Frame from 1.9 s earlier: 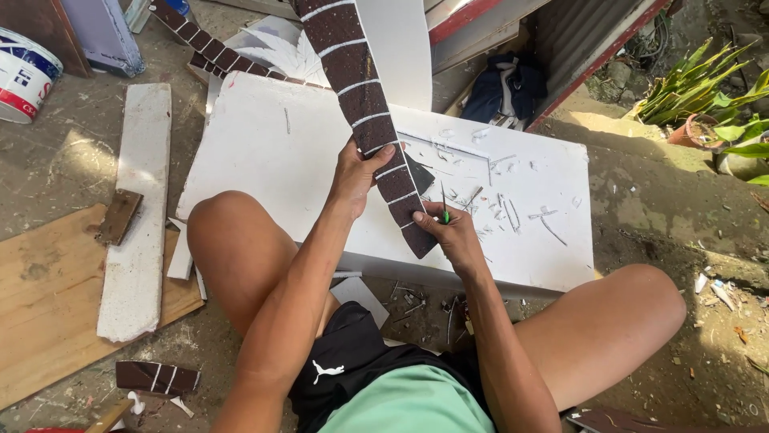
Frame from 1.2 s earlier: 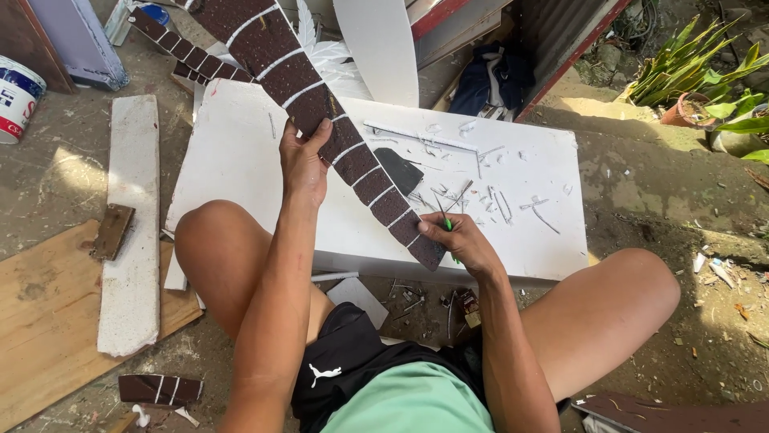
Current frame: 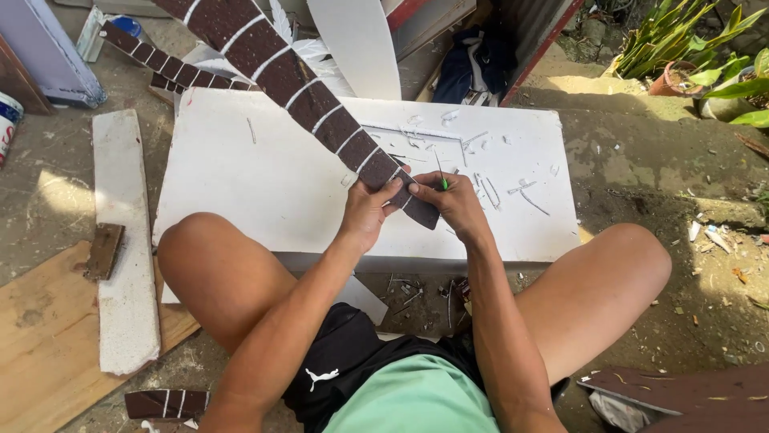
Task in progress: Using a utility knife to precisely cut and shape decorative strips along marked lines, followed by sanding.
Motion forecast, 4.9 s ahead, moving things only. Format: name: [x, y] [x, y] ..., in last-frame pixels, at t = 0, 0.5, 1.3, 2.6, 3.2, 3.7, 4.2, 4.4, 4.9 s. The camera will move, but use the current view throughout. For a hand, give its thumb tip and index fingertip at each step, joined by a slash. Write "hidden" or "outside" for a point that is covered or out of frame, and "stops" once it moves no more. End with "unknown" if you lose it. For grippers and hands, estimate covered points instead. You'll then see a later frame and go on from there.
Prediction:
long brown foam strip with white stripes: [288, 82] [217, 107] [211, 141] [206, 151] [203, 143] [199, 150] stops
green-handled utility knife: [443, 180] [447, 176] [414, 151] [395, 164] [386, 172] [388, 174] [386, 165] stops
left hand: [402, 181]/[395, 166] [370, 156]/[362, 148] [364, 177]/[355, 165] [364, 167]/[352, 156] stops
right hand: [409, 193]/[414, 185] [447, 189]/[445, 178] [414, 162]/[409, 158] [400, 178]/[395, 177] [392, 186]/[389, 183] [394, 187]/[391, 184] [393, 178]/[393, 175] stops

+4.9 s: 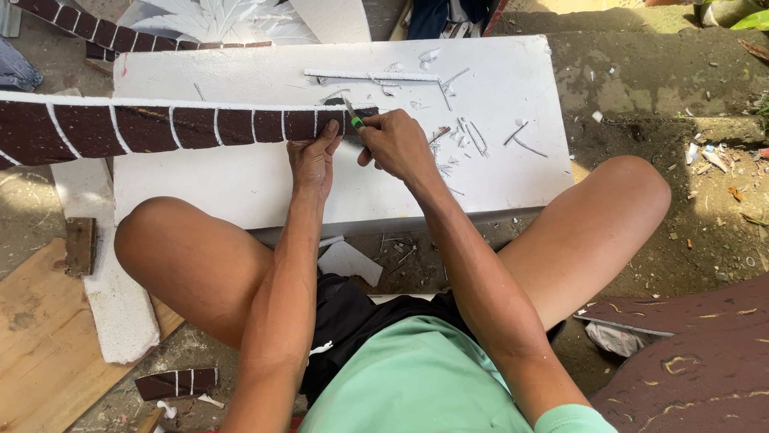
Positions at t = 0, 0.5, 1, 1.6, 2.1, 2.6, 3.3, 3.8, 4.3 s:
long brown foam strip with white stripes: [144, 127] [149, 128] [152, 116] [152, 110] [151, 113] [155, 113] [162, 138] [182, 93] [205, 63]
green-handled utility knife: [356, 120] [355, 128] [360, 115] [357, 121] [356, 119] [368, 117] [356, 132] [345, 93] [398, 110]
left hand: [335, 124]/[321, 114] [334, 124]/[321, 115] [337, 124]/[324, 114] [341, 124]/[327, 113] [341, 123]/[327, 115] [344, 127]/[332, 118] [345, 129]/[331, 119] [370, 138]/[357, 125] [349, 124]/[337, 118]
right hand: [367, 134]/[367, 125] [368, 141]/[366, 131] [373, 135]/[368, 115] [372, 138]/[358, 123] [370, 140]/[361, 126] [385, 128]/[379, 125] [370, 136]/[366, 136] [345, 113]/[335, 98] [395, 128]/[393, 125]

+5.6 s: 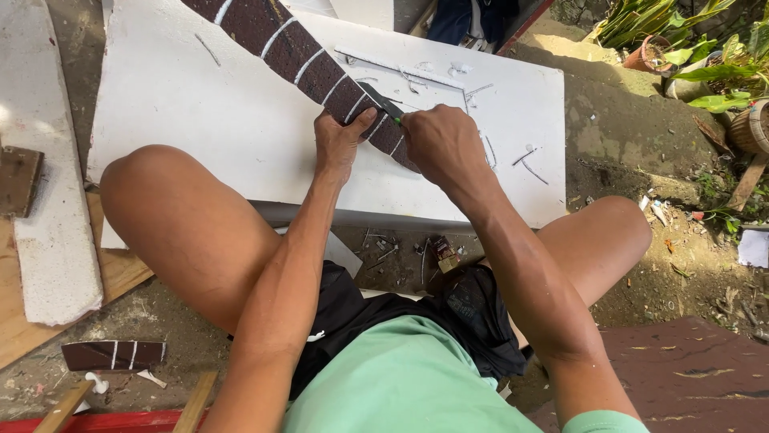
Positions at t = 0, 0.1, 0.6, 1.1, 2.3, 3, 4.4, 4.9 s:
long brown foam strip with white stripes: [258, 24] [258, 20] [245, 18] [230, 40] [225, 49] [232, 27] [247, 24] [247, 22]
green-handled utility knife: [394, 117] [391, 113] [397, 109] [410, 122] [430, 95] [467, 110] [404, 112] [399, 106]
right hand: [416, 130]/[417, 140] [409, 127]/[413, 137] [417, 118]/[416, 125] [420, 138]/[419, 133] [434, 111]/[431, 110] [473, 125]/[473, 119] [424, 124]/[417, 118] [413, 112]/[416, 120]

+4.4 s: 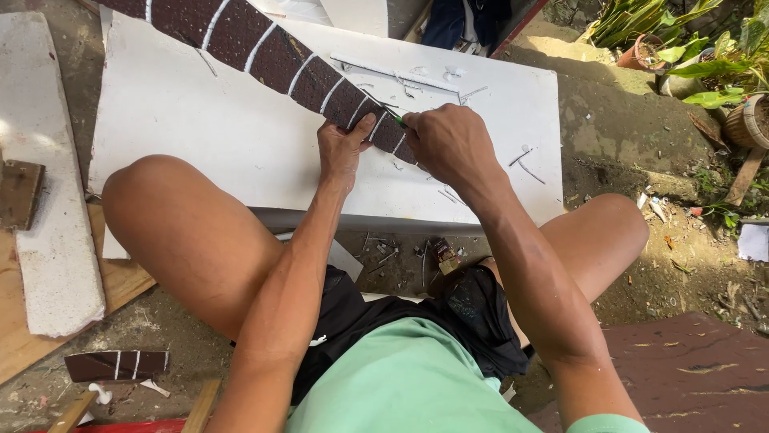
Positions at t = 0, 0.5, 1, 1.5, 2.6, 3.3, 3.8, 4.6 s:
long brown foam strip with white stripes: [240, 36] [240, 34] [218, 58] [217, 66] [216, 63] [246, 25] [262, 43] [272, 38]
green-handled utility knife: [398, 118] [393, 113] [419, 116] [405, 124] [399, 110] [435, 108] [409, 118] [403, 116]
left hand: [376, 117]/[363, 118] [377, 118]/[362, 119] [372, 116]/[360, 114] [369, 116]/[358, 111] [372, 117]/[360, 113] [364, 105]/[352, 104] [369, 109]/[360, 101] [374, 108]/[364, 100]
right hand: [418, 130]/[411, 123] [407, 118]/[410, 125] [437, 134]/[427, 120] [421, 137]/[412, 125] [414, 121]/[403, 111] [439, 127]/[438, 117] [421, 139]/[415, 124] [416, 131]/[412, 130]

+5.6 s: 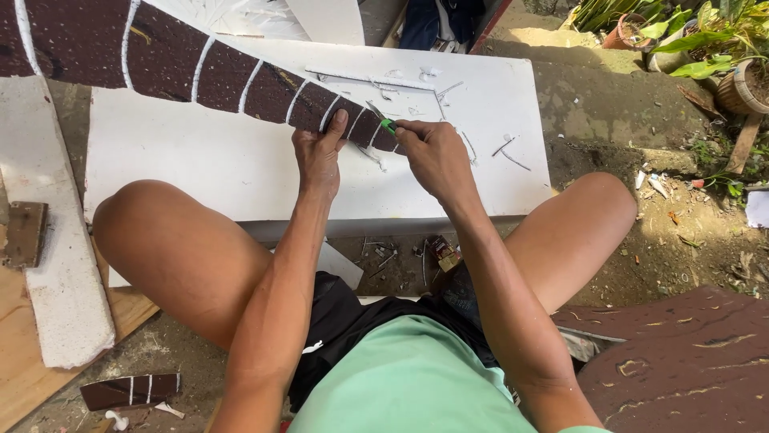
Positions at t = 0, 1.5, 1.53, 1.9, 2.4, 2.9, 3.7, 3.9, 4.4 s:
long brown foam strip with white stripes: [226, 77] [241, 49] [243, 47] [298, 53] [300, 54] [299, 51] [286, 48] [299, 57] [292, 63]
green-handled utility knife: [387, 123] [431, 104] [429, 109] [388, 132] [381, 140] [387, 147] [413, 151] [427, 121] [416, 125]
right hand: [405, 139]/[398, 129] [438, 123]/[438, 114] [433, 128]/[431, 116] [406, 148]/[394, 133] [404, 154]/[391, 145] [405, 165]/[395, 154] [427, 167]/[417, 152] [431, 146]/[425, 139] [428, 141]/[421, 127]

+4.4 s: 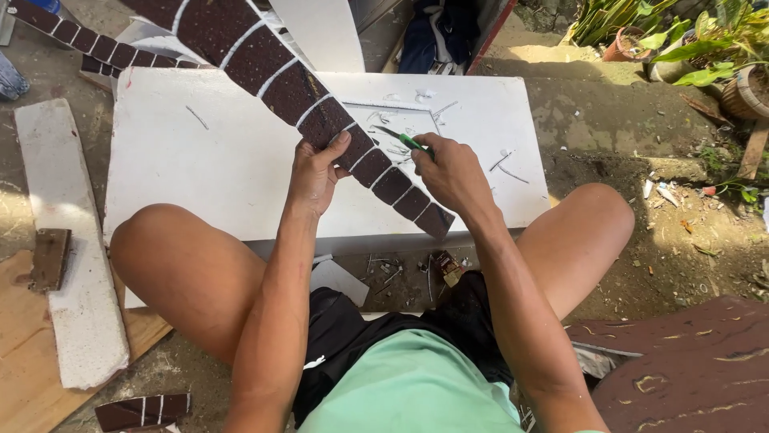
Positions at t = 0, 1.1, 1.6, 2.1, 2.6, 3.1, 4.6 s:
long brown foam strip with white stripes: [288, 90] [316, 90] [313, 90] [286, 88] [232, 150] [234, 151] [261, 88]
green-handled utility knife: [406, 141] [375, 140] [370, 140] [377, 146] [361, 132] [355, 136] [418, 135]
left hand: [348, 138]/[342, 133] [354, 134]/[346, 126] [355, 136]/[345, 128] [330, 130]/[322, 124] [330, 136]/[315, 123] [330, 137]/[313, 121] [350, 140]/[340, 138]
right hand: [418, 155]/[412, 143] [390, 154]/[382, 143] [387, 153]/[382, 150] [392, 162]/[388, 157] [380, 150]/[369, 132] [373, 148]/[363, 136] [407, 155]/[416, 139]

